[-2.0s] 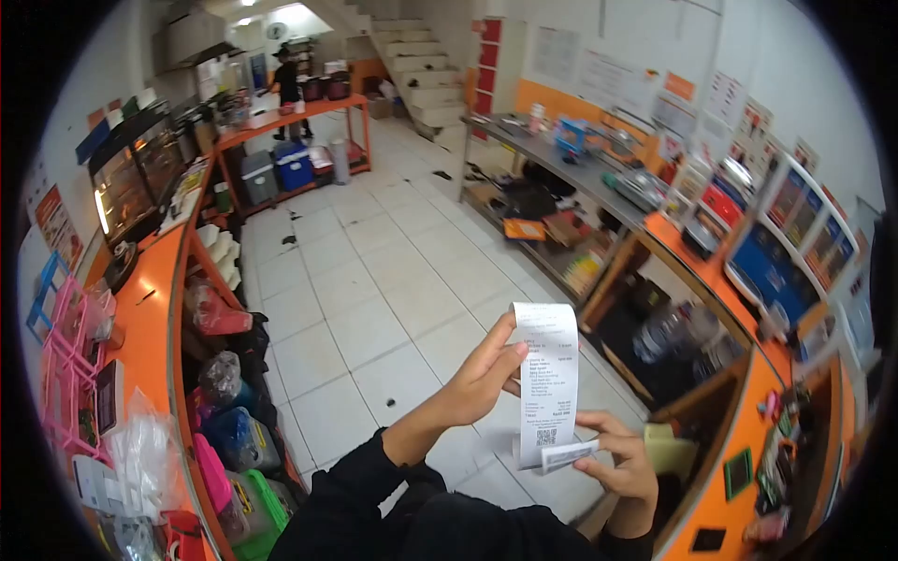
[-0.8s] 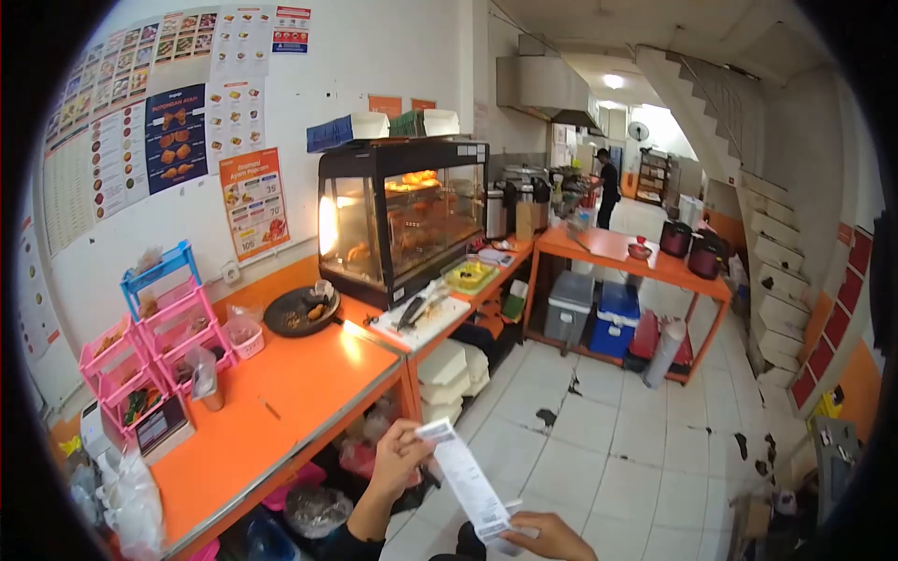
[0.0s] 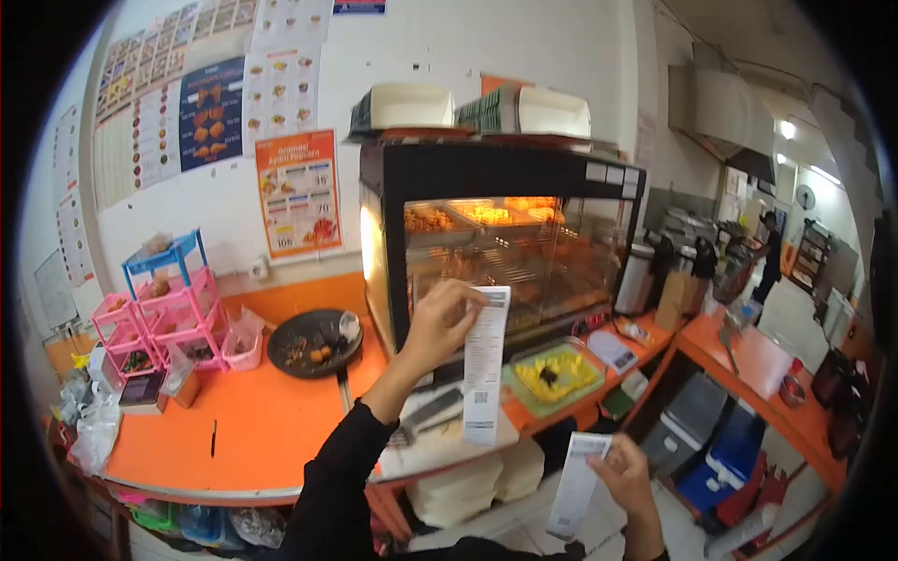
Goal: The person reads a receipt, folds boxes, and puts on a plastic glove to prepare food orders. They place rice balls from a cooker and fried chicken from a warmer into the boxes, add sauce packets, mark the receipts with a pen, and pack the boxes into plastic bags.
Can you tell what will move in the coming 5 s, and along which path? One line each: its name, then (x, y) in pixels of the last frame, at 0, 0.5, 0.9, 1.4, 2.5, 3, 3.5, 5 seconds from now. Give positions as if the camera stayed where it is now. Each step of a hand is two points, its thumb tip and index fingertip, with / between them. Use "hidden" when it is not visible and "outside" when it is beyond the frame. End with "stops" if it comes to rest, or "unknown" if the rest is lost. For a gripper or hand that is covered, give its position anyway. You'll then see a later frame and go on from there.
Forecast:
white paper receipt: (484, 365) (470, 198) (469, 196) (474, 193) stops
white paper receipt: (577, 484) (524, 215) (518, 198) (501, 197) (516, 191) stops
red and cream takeout box: hidden hidden hidden hidden hidden hidden (576, 141) (600, 147)
left hand: (476, 301)/(480, 295) (471, 162)/(474, 149) (466, 158)/(467, 139) (473, 149)/(465, 138) (473, 161)/(470, 143) (533, 175)/(535, 159) (596, 185)/(598, 172) (618, 153)/(616, 148)
right hand: (589, 456)/(594, 441) (525, 169)/(534, 151) (524, 151)/(520, 147) (514, 153)/(514, 145) (534, 132)/(536, 129) (590, 140)/(594, 149) (597, 132)/(594, 130) (599, 155)/(596, 144)

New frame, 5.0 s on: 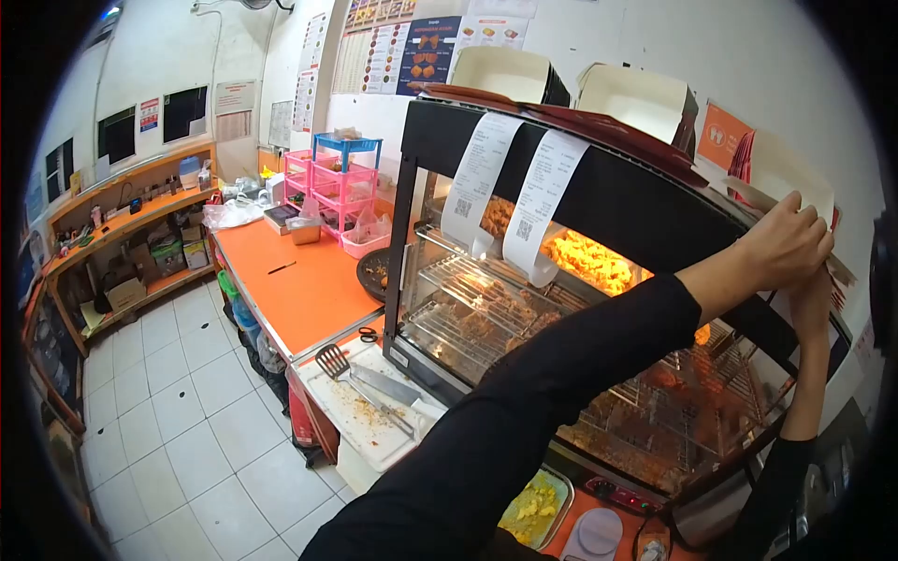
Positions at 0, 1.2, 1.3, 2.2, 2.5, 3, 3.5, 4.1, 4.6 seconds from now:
red and cream takeout box: (786, 224) (236, 173) (232, 215) (242, 292) (255, 302) (293, 299) stops
red and cream takeout box: hidden hidden hidden (309, 301) (328, 289) stops
left hand: (810, 250)/(809, 237) (228, 288)/(213, 263) (241, 294)/(229, 265) (217, 287)/(220, 285) (237, 277)/(239, 276) (309, 309)/(310, 300) (407, 418)/(408, 403) (413, 268)/(413, 264) (432, 248)/(433, 253)
right hand: (794, 258)/(798, 235) (325, 283)/(344, 157) (273, 310)/(288, 217) (321, 295)/(330, 296) (333, 298)/(346, 281) (438, 442)/(445, 441) (410, 419)/(425, 399) (462, 445)/(459, 447) (449, 443)/(448, 448)

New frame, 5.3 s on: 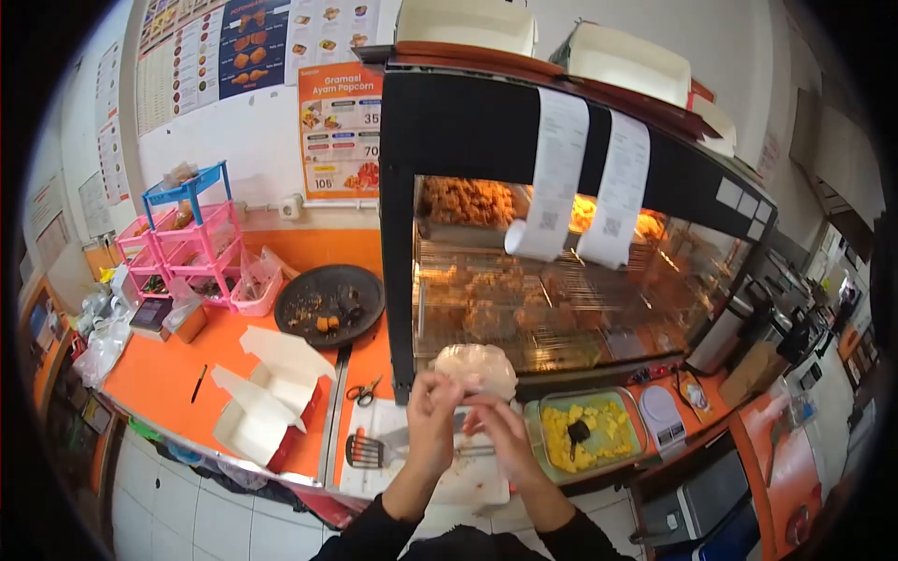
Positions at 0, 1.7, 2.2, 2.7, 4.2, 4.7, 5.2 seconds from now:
steel rice cooker lid: hidden (788, 310) (788, 310) (794, 300) hidden (798, 269) (778, 301)
paper-wrapped rice ball: hidden hidden hidden hidden hidden (799, 322) (747, 378)
paper-wrapped rice ball: hidden hidden hidden hidden hidden (800, 312) (749, 361)
left hand: (456, 387)/(447, 379) (727, 503)/(732, 497) (752, 402)/(753, 398) (795, 313)/(796, 310) unknown
right hand: (482, 406)/(468, 396) (781, 440)/(773, 416) (804, 361)/(806, 354) (802, 326)/(807, 316) unknown

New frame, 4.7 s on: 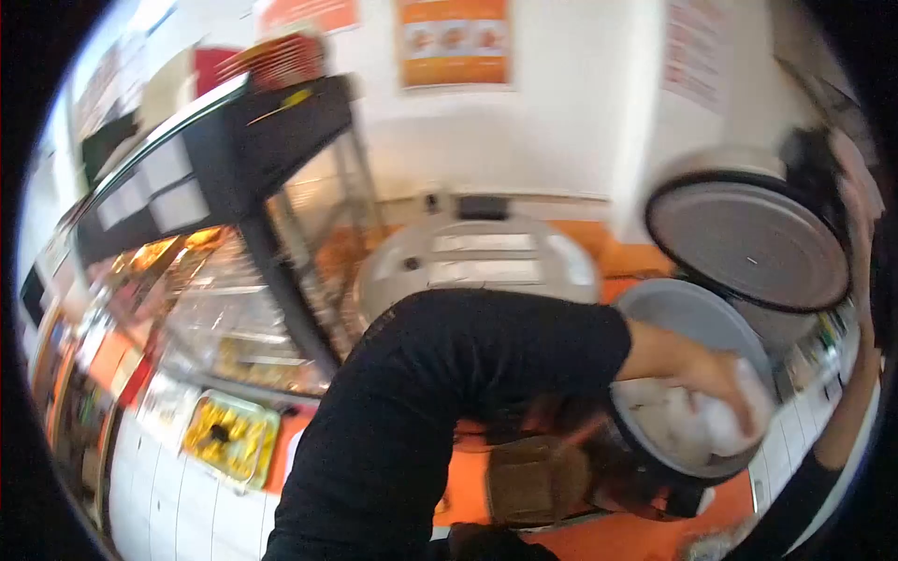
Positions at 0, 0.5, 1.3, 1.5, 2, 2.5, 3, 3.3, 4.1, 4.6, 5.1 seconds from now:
steel rice cooker lid: (751, 241) (671, 347) (656, 347) stops
paper-wrapped rice ball: (730, 418) (200, 474) (162, 544) (139, 510) (148, 480) (159, 486) (157, 510) (149, 471) (151, 483) (152, 492) (158, 488)
paper-wrapped rice ball: (744, 387) (235, 466) (177, 530) (151, 495) (162, 466) (174, 470) (171, 495) (165, 458) (164, 468) stops
sliding glass warmer door: (246, 306) (246, 306) (246, 306) (246, 306) (223, 298) (189, 306) stops
fried chicken piece: hidden hidden hidden hidden hidden hidden hidden (252, 344) (266, 359) hidden hidden
left hand: (733, 436)/(734, 395) (188, 460)/(217, 436) (158, 542)/(160, 512) (157, 508)/(163, 491) (132, 478)/(157, 458) (133, 482)/(158, 463) (138, 508)/(160, 489) (134, 469)/(157, 449) (137, 484)/(155, 461) (138, 495)/(151, 473) (144, 493)/(159, 472)
right hand: (846, 183)/(836, 148) (698, 478)/(747, 440) (270, 370)/(270, 353) (264, 351)/(286, 339) (235, 346)/(251, 327) (369, 271)/(357, 272) (313, 270)/(311, 275) (260, 342)/(264, 332) (268, 376)/(272, 354) (222, 306)/(236, 298) (283, 256)/(313, 230)

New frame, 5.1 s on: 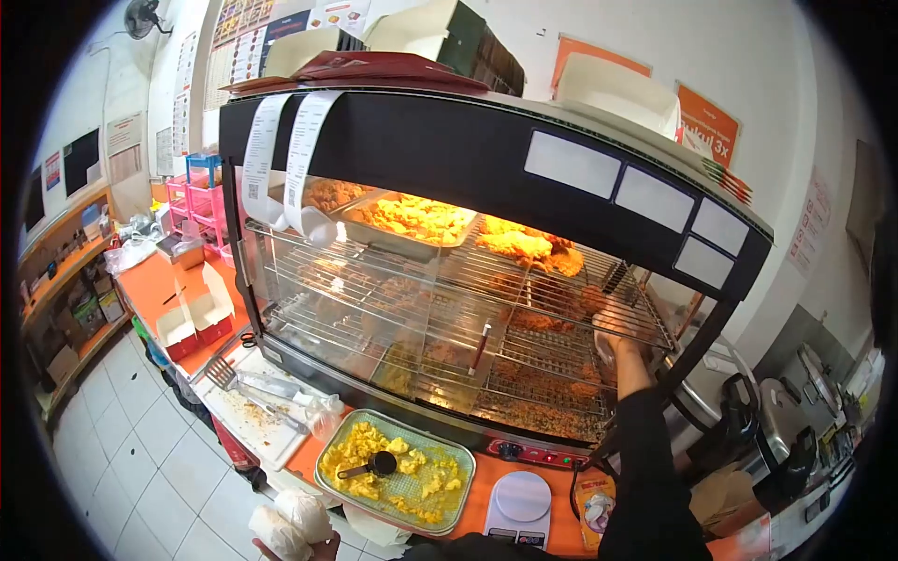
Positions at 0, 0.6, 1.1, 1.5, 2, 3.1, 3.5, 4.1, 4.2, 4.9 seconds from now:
paper-wrapped rice ball: (278, 533) (272, 542) outside outside hidden hidden hidden (133, 475) (124, 433) (156, 370)
paper-wrapped rice ball: (305, 515) (293, 520) outside outside hidden hidden outside (130, 452) (122, 408) (178, 322)
fried chicken piece: hidden hidden hidden hidden hidden hidden hidden (206, 337) (209, 337) (217, 303)
fried chicken piece: hidden (512, 316) hidden hidden hidden hidden hidden (188, 304) (194, 305) (215, 275)
left hand: (249, 541)/(278, 507) (240, 544)/(268, 510) outside outside unknown
right hand: (590, 307)/(616, 295) (519, 319)/(520, 300) (475, 319)/(472, 285) (406, 381)/(406, 328) (368, 430)/(374, 365) (584, 372)/(595, 341) (628, 380)/(638, 367) (202, 315)/(213, 305) (203, 320)/(214, 314) (210, 286)/(236, 282)

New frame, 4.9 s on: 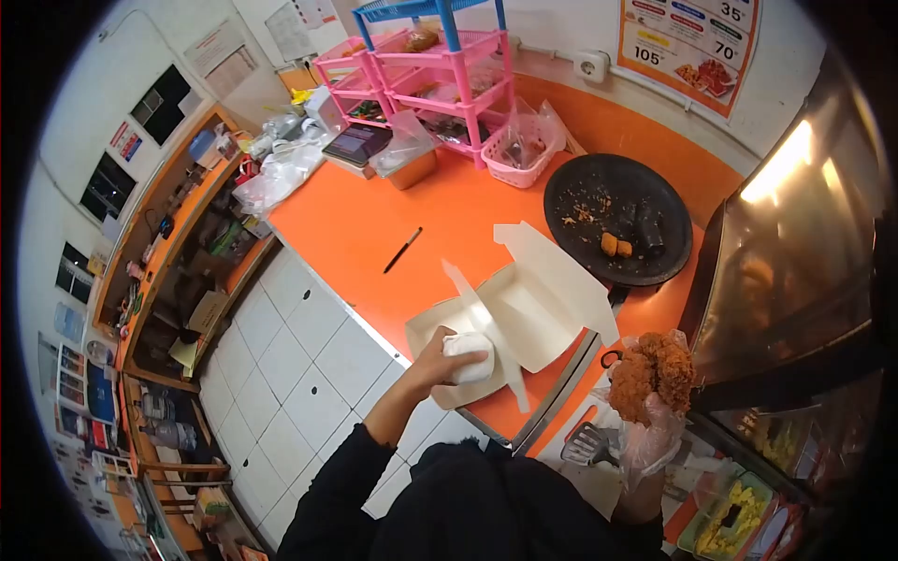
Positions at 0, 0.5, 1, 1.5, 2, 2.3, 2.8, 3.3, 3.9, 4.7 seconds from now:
paper-wrapped rice ball: (432, 445) (455, 350) stops
paper-wrapped rice ball: (469, 358) (519, 248) (534, 311) (528, 305) (521, 299) stops
fried chicken piece: (631, 386) (635, 352) (596, 321) (520, 302) (435, 380) (442, 364) (458, 383) (472, 376) stops
fried chicken piece: (669, 367) (670, 327) (624, 319) (533, 335) (520, 330) (520, 330) (520, 330) (520, 330) (534, 327) (548, 330)
left hand: (486, 352)/(463, 337) (528, 264)/(509, 219) (530, 304)/(543, 291) (406, 311)/(402, 307) (454, 378)/(435, 335) (425, 383)/(422, 336) (436, 386)/(435, 353) (420, 375)/(409, 350) (413, 371)/(405, 350) (598, 451)/(606, 423)
right hand: (652, 391)/(672, 340) (654, 356)/(665, 305) (593, 341)/(616, 285) (524, 323)/(518, 292) (439, 395)/(423, 349) (477, 373)/(439, 360) (467, 386)/(464, 361) (547, 320)/(544, 298) (547, 315)/(560, 309) (605, 455)/(623, 430)

